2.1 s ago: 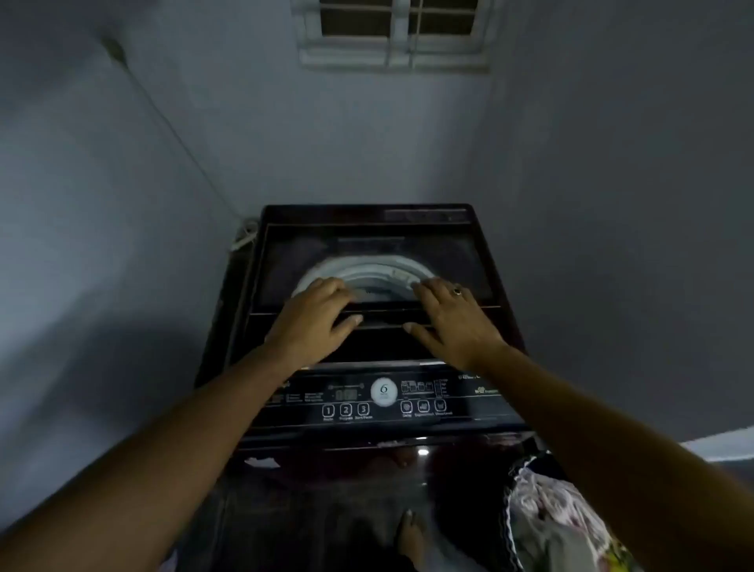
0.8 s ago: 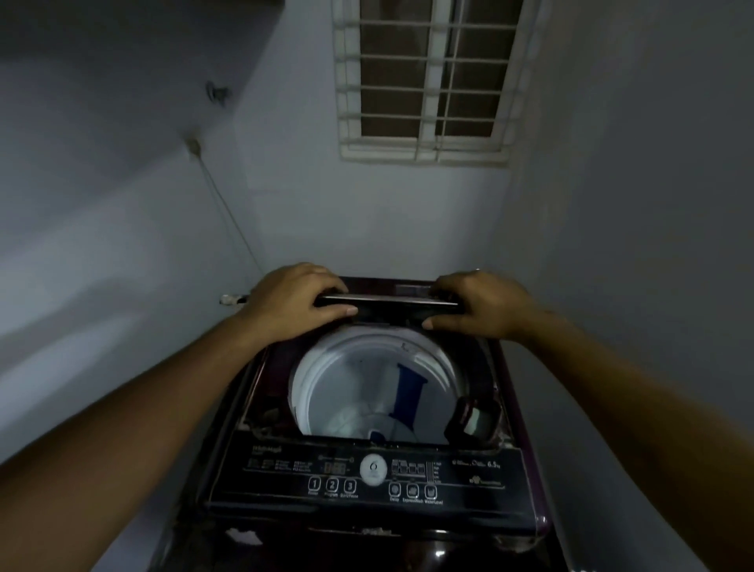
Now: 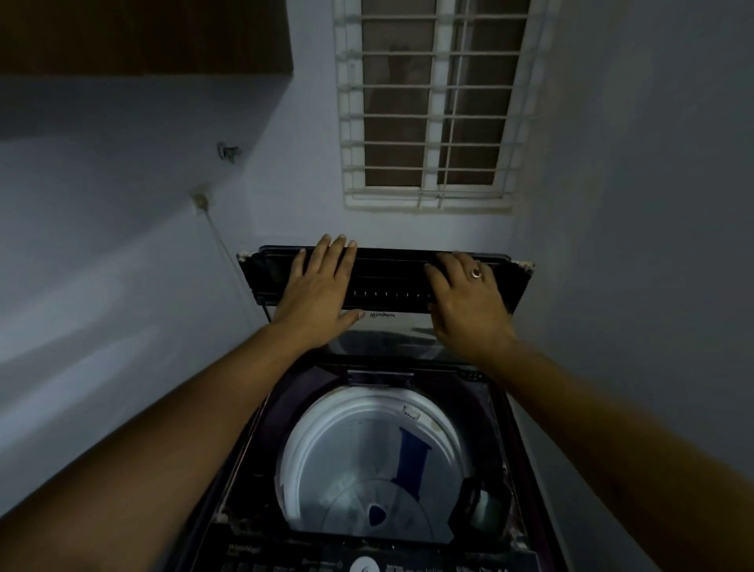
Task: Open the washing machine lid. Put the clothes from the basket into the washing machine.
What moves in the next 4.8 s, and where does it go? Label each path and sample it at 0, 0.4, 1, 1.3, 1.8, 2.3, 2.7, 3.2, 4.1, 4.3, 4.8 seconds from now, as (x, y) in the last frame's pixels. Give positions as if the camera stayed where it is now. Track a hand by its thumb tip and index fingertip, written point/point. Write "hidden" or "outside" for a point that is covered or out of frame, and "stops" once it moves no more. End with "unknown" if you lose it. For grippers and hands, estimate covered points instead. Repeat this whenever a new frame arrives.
washing machine lid: (384, 313) (383, 295) (381, 288) stops
left hand: (364, 310)/(348, 244) (359, 287)/(352, 229) (362, 273)/(354, 220) (363, 273)/(356, 220) (363, 306)/(357, 255) (391, 385)/(389, 338) (499, 455)/(494, 399) outside outside outside outside
right hand: (437, 306)/(436, 266) (434, 288)/(436, 239) (422, 269)/(429, 221) (420, 270)/(427, 220) (423, 303)/(426, 258) (455, 403)/(464, 360) (557, 476)/(570, 448) outside outside outside outside

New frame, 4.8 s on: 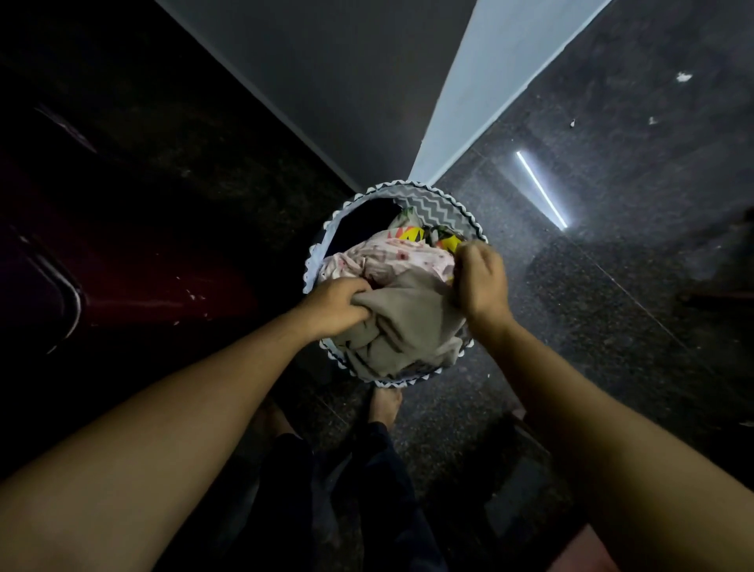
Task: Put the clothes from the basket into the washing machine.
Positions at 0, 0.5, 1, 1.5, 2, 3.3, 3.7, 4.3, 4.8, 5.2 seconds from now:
beige garment: (403, 321) (395, 291) (420, 218) hidden hidden outside outside outside stops
left hand: (364, 313)/(373, 303) (390, 230)/(406, 232) (424, 186)/(395, 167) unknown
right hand: (460, 251)/(455, 265) (409, 279)/(421, 245) (520, 161)/(509, 192) unknown

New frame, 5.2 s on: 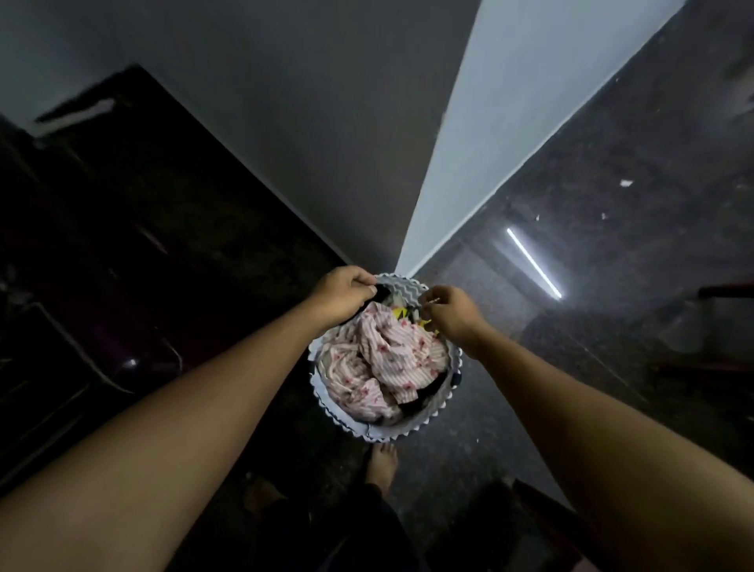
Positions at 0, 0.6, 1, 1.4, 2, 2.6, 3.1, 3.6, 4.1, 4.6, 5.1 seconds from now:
pink striped floral garment: (379, 360) (383, 356) (391, 348) (411, 311) (368, 330) (401, 241) outside outside outside outside (50, 403)
left hand: (373, 292)/(377, 289) (385, 347)/(373, 334) (377, 345)/(380, 320) (382, 356)/(376, 347) (361, 314)/(376, 320) (371, 353)/(372, 317) outside unknown
right hand: (429, 312)/(420, 314) (391, 366)/(400, 331) (404, 337)/(403, 324) (424, 300)/(403, 289) (384, 361)/(388, 330) (421, 308)/(405, 270) (84, 233)/(44, 118) outside outside outside/(4, 344) (23, 360)/(48, 348)

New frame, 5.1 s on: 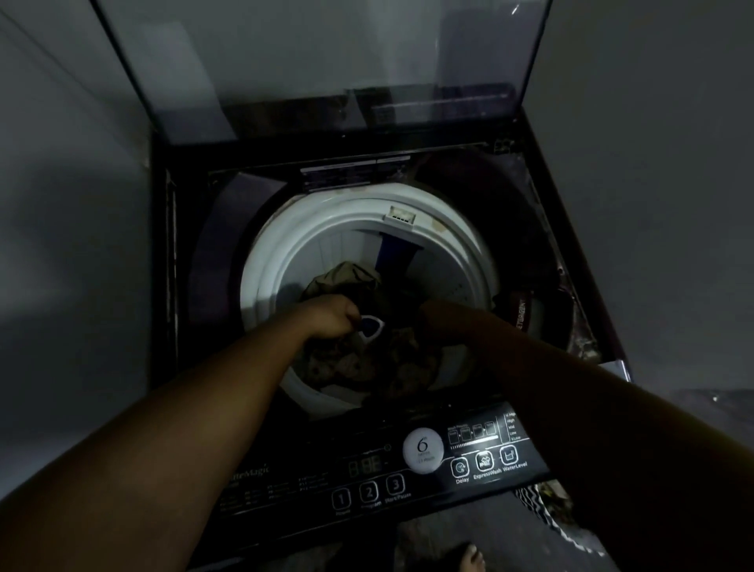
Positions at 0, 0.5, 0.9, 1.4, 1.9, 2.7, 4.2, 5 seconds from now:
multicolored geometric print cloth: (592, 467) (592, 467) (592, 467) (592, 467) (600, 457) (606, 476) (651, 472) (614, 441)
left hand: (353, 331)/(361, 332) (443, 252)/(456, 247) outside (712, 445)/(711, 441) (616, 459)/(605, 429) (627, 469)/(615, 456) (630, 490)/(625, 415) (629, 423)/(639, 426)
right hand: (423, 330)/(425, 325) (518, 264)/(505, 255) outside (740, 473)/(732, 463) (627, 479)/(629, 456) (653, 473)/(651, 472) (694, 476)/(687, 465) (642, 465)/(632, 451)

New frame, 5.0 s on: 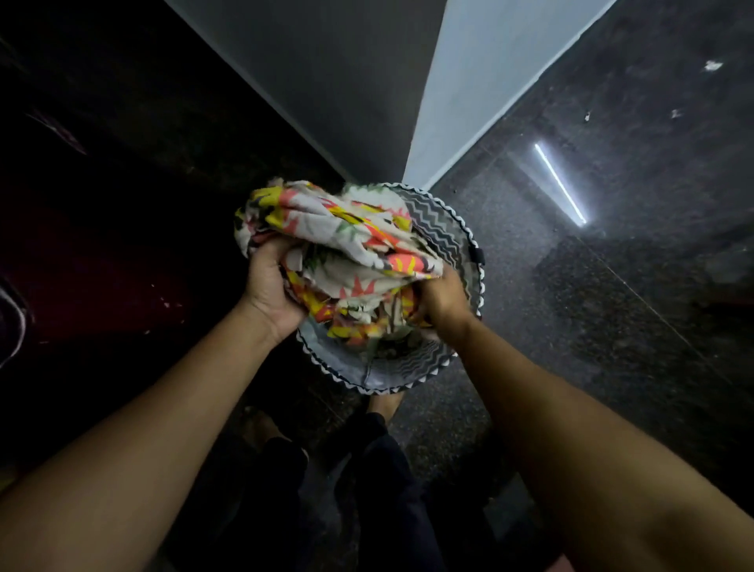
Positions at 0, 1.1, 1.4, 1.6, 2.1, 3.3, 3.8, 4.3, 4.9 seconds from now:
multicolored geometric print cloth: (348, 259) hidden hidden hidden hidden outside outside hidden hidden

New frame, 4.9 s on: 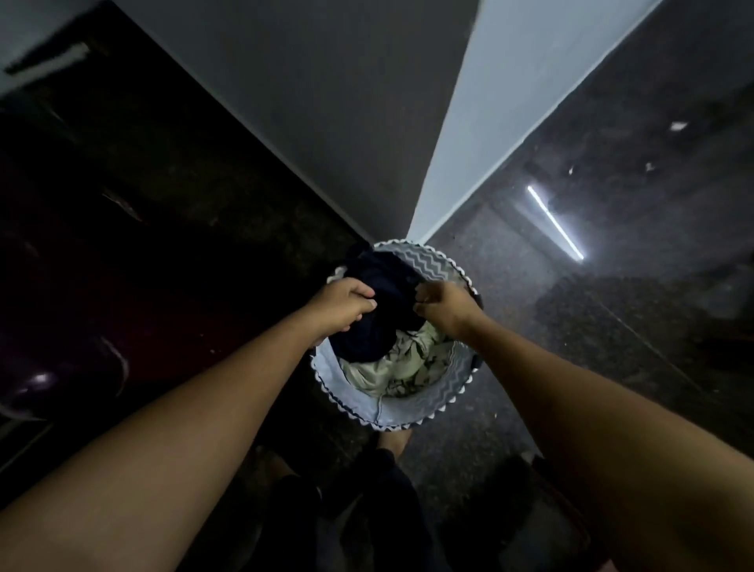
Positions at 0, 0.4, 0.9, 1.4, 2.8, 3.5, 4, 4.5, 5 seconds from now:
navy blue garment: (377, 304) (373, 298) (383, 308) (405, 335) (403, 285) (411, 330) (430, 316) (416, 317) (422, 287)
left hand: (374, 302)/(374, 297) (374, 318)/(350, 299) (375, 308)/(364, 306) (397, 335)/(393, 319) (346, 279)/(369, 279) (377, 339)/(386, 328) (399, 356)/(398, 322) (404, 323)/(396, 299) (419, 383)/(392, 323)
right hand: (415, 314)/(415, 308) (378, 313)/(397, 268) (413, 321)/(422, 318) (421, 306)/(425, 303) (455, 319)/(449, 322) (432, 304)/(428, 298) (461, 277)/(438, 281) (446, 284)/(428, 286) (454, 263)/(430, 254)

